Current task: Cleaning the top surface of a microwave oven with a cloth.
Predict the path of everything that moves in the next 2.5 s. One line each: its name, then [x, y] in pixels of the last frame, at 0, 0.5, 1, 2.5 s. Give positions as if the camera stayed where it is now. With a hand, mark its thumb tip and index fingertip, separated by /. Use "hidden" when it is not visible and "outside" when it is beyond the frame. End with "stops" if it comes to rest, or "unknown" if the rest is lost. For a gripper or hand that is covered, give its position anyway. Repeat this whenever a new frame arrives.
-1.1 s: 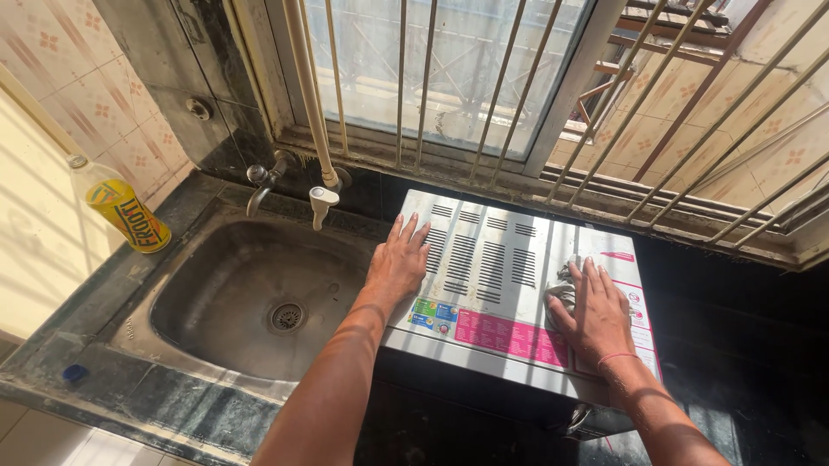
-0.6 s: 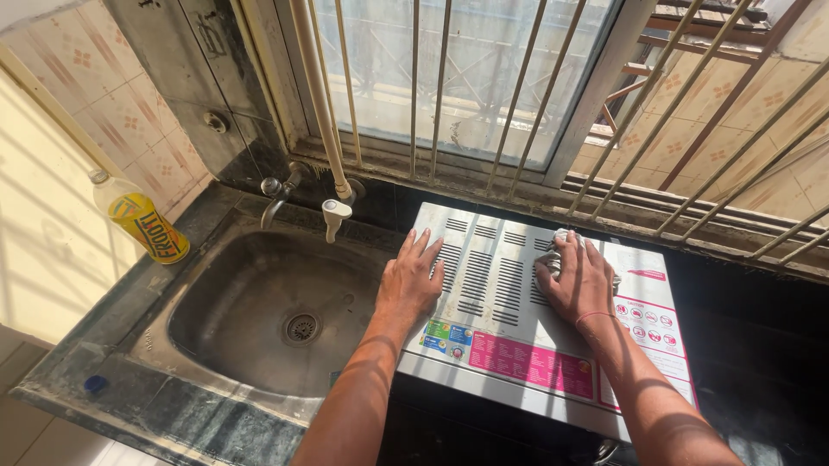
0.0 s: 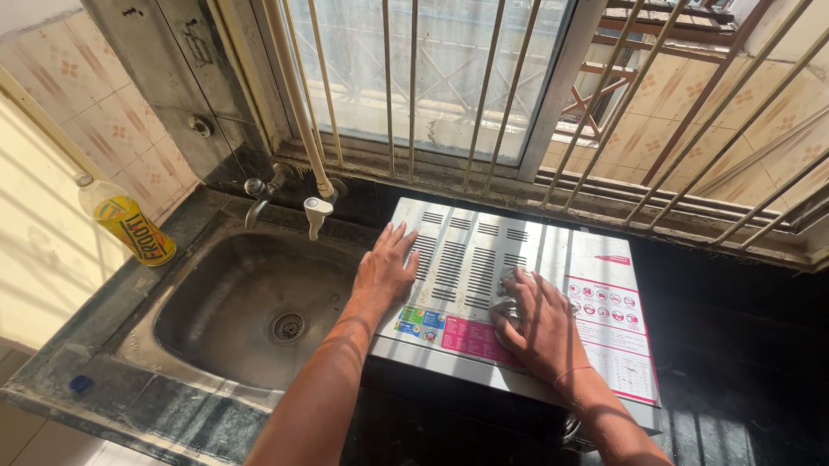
checkered cleaning cloth: [522, 303] [581, 266] [531, 238] [568, 256]
left hand: [415, 254]/[414, 231] [415, 252]/[410, 230] [414, 251]/[409, 230] [434, 258]/[410, 222]
right hand: [496, 317]/[510, 280] [554, 274]/[577, 244] [499, 241]/[521, 217] [538, 262]/[559, 234]

